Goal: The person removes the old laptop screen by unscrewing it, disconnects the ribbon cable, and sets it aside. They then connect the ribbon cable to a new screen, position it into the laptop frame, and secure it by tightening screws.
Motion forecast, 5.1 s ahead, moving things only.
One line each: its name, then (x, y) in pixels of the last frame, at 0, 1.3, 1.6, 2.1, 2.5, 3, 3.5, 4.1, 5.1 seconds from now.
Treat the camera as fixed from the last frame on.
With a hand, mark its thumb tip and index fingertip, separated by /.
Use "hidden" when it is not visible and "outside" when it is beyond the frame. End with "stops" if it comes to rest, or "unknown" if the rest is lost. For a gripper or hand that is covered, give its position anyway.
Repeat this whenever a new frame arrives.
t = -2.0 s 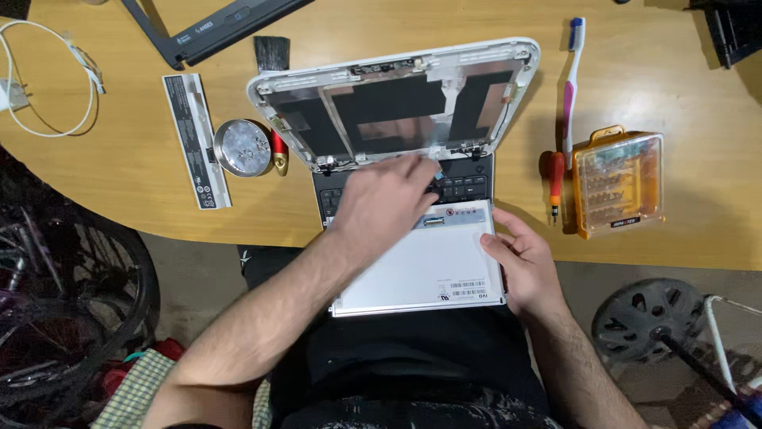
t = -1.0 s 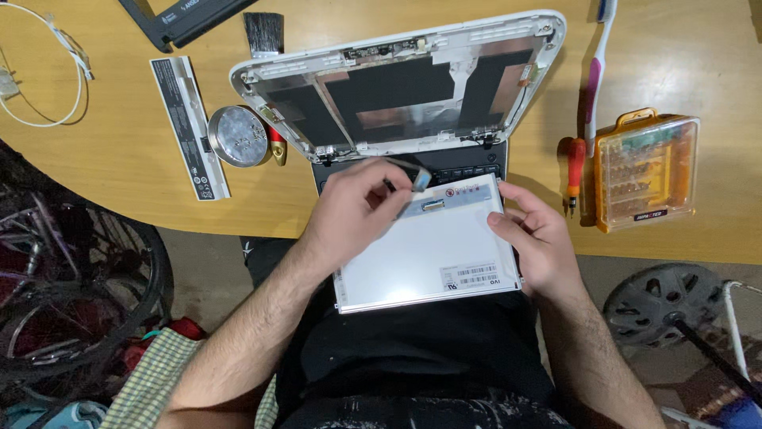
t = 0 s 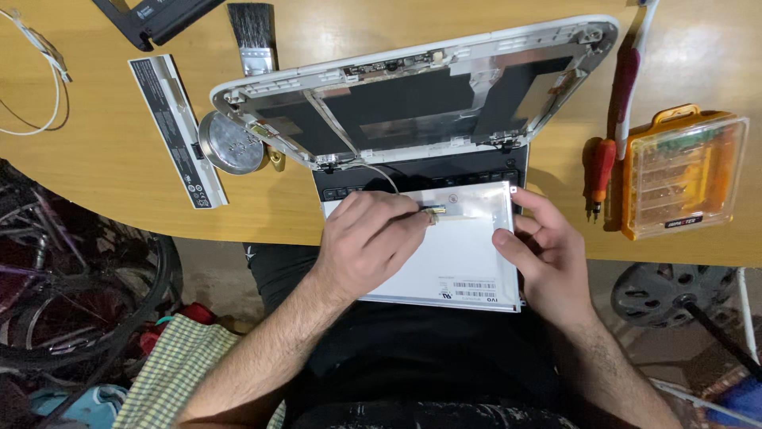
laptop LCD screen panel: (426, 248) (433, 243) (433, 241) (424, 235) (425, 238) (429, 233) (436, 262) (427, 236) (428, 254)
left hand: (423, 215)/(423, 224) (436, 252)/(424, 199) (392, 223)/(386, 203) (335, 233)/(319, 200) (329, 233)/(325, 204) (339, 240)/(338, 215) (330, 260)/(347, 241) (336, 256)/(337, 242) (329, 251)/(341, 254)
right hand: (494, 238)/(502, 195) (516, 229)/(527, 191) (516, 227)/(526, 189) (507, 219)/(527, 170) (534, 218)/(516, 209) (529, 221)/(532, 207) (544, 236)/(538, 240) (531, 238)/(524, 247) (512, 243)/(519, 216)

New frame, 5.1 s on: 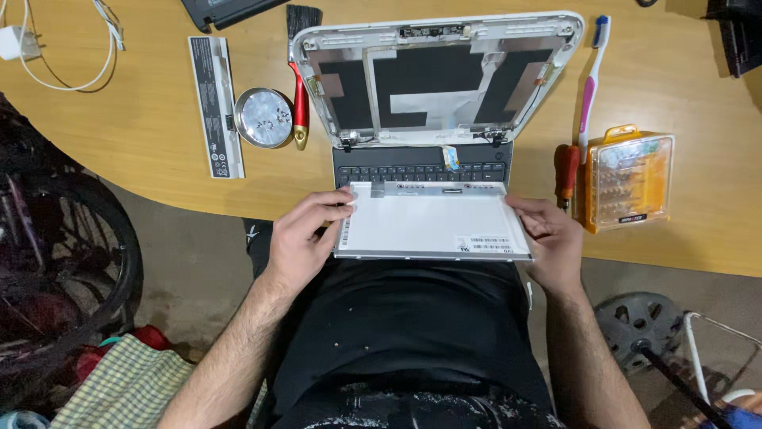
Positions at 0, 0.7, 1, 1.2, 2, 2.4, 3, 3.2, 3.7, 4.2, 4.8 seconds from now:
laptop LCD screen panel: (430, 222) (439, 216) (441, 223) (438, 225) (444, 226) (443, 225) (442, 228) (458, 245) (510, 257) (527, 265) (577, 209)
display ribbon cable with blue-tabbed connector: (450, 155) (450, 155) (450, 155) (452, 156) (459, 159) (452, 170) (437, 162) (436, 156) (423, 141) (427, 154) (420, 177)
left hand: (343, 213)/(356, 212) (352, 216)/(365, 217) (422, 174)/(433, 160) (443, 153)/(463, 146) (457, 184)/(453, 176) (442, 178)/(444, 181) (437, 168)/(447, 158) (436, 163)/(449, 153) (424, 143)/(421, 135) (428, 159)/(422, 154) (422, 185)/(417, 191)
right hand: (500, 220)/(507, 197) (495, 246)/(507, 198) (492, 249)/(511, 199) (488, 251)/(511, 200) (486, 256)/(506, 199) (489, 260)/(509, 204) (493, 270)/(513, 205) (506, 292)/(524, 223) (550, 320)/(560, 272) (640, 305)/(617, 273) (586, 298)/(612, 264)

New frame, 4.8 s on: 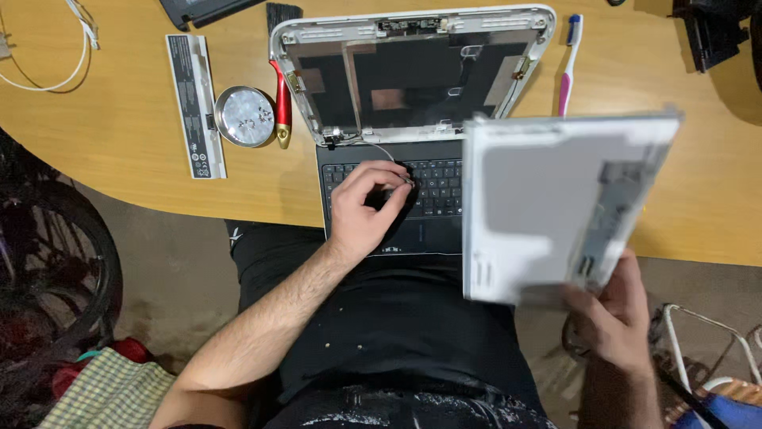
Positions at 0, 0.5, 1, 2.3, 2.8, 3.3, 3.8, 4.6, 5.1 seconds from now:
laptop LCD screen panel: (557, 205) (415, 128) (412, 156) (409, 243) (408, 237) (411, 234) (418, 219) (416, 216) (411, 212)
display ribbon cable with blue-tabbed connector: (405, 176) (398, 193) (425, 177) (425, 177) (425, 177) (422, 172) (388, 160) (391, 165) (383, 179)
left hand: (407, 184)/(401, 189) (387, 177)/(371, 159) (362, 177)/(368, 158) (354, 268)/(364, 271) (361, 234)/(380, 210) (412, 183)/(419, 179) (407, 176)/(407, 190) (403, 184)/(405, 181) (392, 188)/(395, 181)
right hand: (569, 291)/(592, 257) (501, 163)/(484, 131) (485, 190)/(473, 166) (461, 224)/(457, 235) (474, 224)/(458, 225) (467, 211)/(458, 222) (468, 200)/(460, 210) (465, 196)/(456, 208) (453, 191)/(447, 201)

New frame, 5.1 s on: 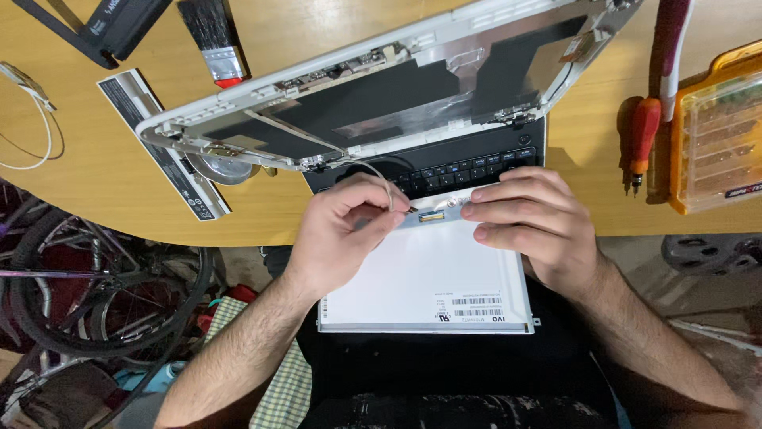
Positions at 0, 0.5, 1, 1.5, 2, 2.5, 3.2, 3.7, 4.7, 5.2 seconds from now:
laptop LCD screen panel: (425, 266) (411, 252) (409, 248) (410, 245) (410, 243) stops
display ribbon cable with blue-tabbed connector: (393, 203) (404, 194) (407, 190) (410, 189) (410, 188) (409, 189) (407, 187) (405, 187) (385, 186) (380, 185)
left hand: (404, 217)/(405, 210) (406, 202)/(405, 194) (408, 195)/(408, 188) (410, 197)/(410, 186) (410, 199)/(412, 184) (407, 199)/(409, 185) (405, 197)/(405, 186) (405, 197)/(402, 183) (380, 203)/(381, 180) (382, 196)/(386, 190)
right hand: (480, 231)/(475, 240) (467, 214)/(454, 218) (462, 214)/(453, 213) (464, 213)/(452, 213) (464, 210)/(452, 211) (461, 212)/(452, 211) (459, 214)/(450, 210) (457, 215)/(451, 212) (465, 216)/(466, 215) (457, 218)/(465, 213)

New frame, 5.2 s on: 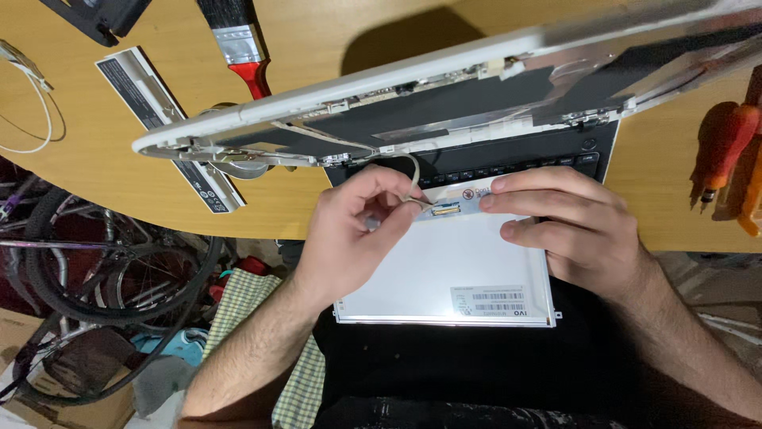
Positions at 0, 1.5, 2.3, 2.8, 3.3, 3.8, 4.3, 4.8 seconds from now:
laptop LCD screen panel: (444, 257) (456, 274) (576, 307) outside outside outside outside outside
display ribbon cable with blue-tabbed connector: (416, 197) (497, 151) stops
left hand: (415, 204)/(419, 199) (417, 261)/(418, 193) (507, 426)/(509, 373) outside outside outside outside outside
right hand: (502, 239)/(511, 234) (529, 278)/(529, 259) (638, 298)/(661, 231) (599, 374)/(547, 292) outside/(530, 400) outside outside outside

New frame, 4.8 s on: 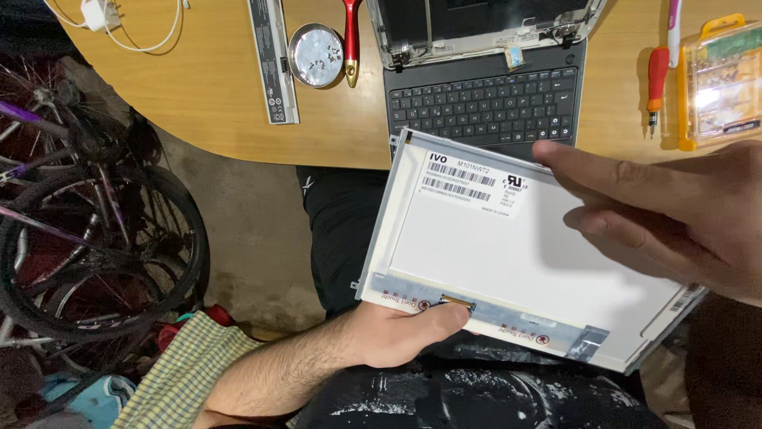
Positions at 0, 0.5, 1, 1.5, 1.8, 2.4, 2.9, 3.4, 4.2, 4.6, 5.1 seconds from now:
laptop LCD screen panel: (522, 250) (548, 212) (546, 109) (539, 130) (492, 175) (498, 162) (494, 164) (496, 163) (497, 159) (499, 155) (499, 151)
display ribbon cable with blue-tabbed connector: (513, 55) (513, 55) (513, 55) (513, 55) (513, 55) (513, 53) (503, 63) (502, 70) (509, 75) stops
left hand: (460, 311)/(480, 279) (459, 217)/(465, 192) (471, 140)/(478, 122) (522, 68)/(543, 74) (510, 113)/(509, 123) (512, 64)/(510, 68) (490, 76)/(493, 71) (492, 80)/(516, 43) (495, 66)/(511, 63) (493, 76)/(506, 73) (492, 79)/(502, 79)
right hand: (588, 225)/(541, 141) (592, 196)/(565, 140) (626, 139)/(626, 112) (760, 150)/(616, 120) (558, 175)/(544, 158) (549, 153)/(537, 138) (552, 161)/(540, 140) (550, 160)/(538, 136) (548, 154)/(538, 134) (548, 147)/(536, 129) (547, 144)/(535, 126)

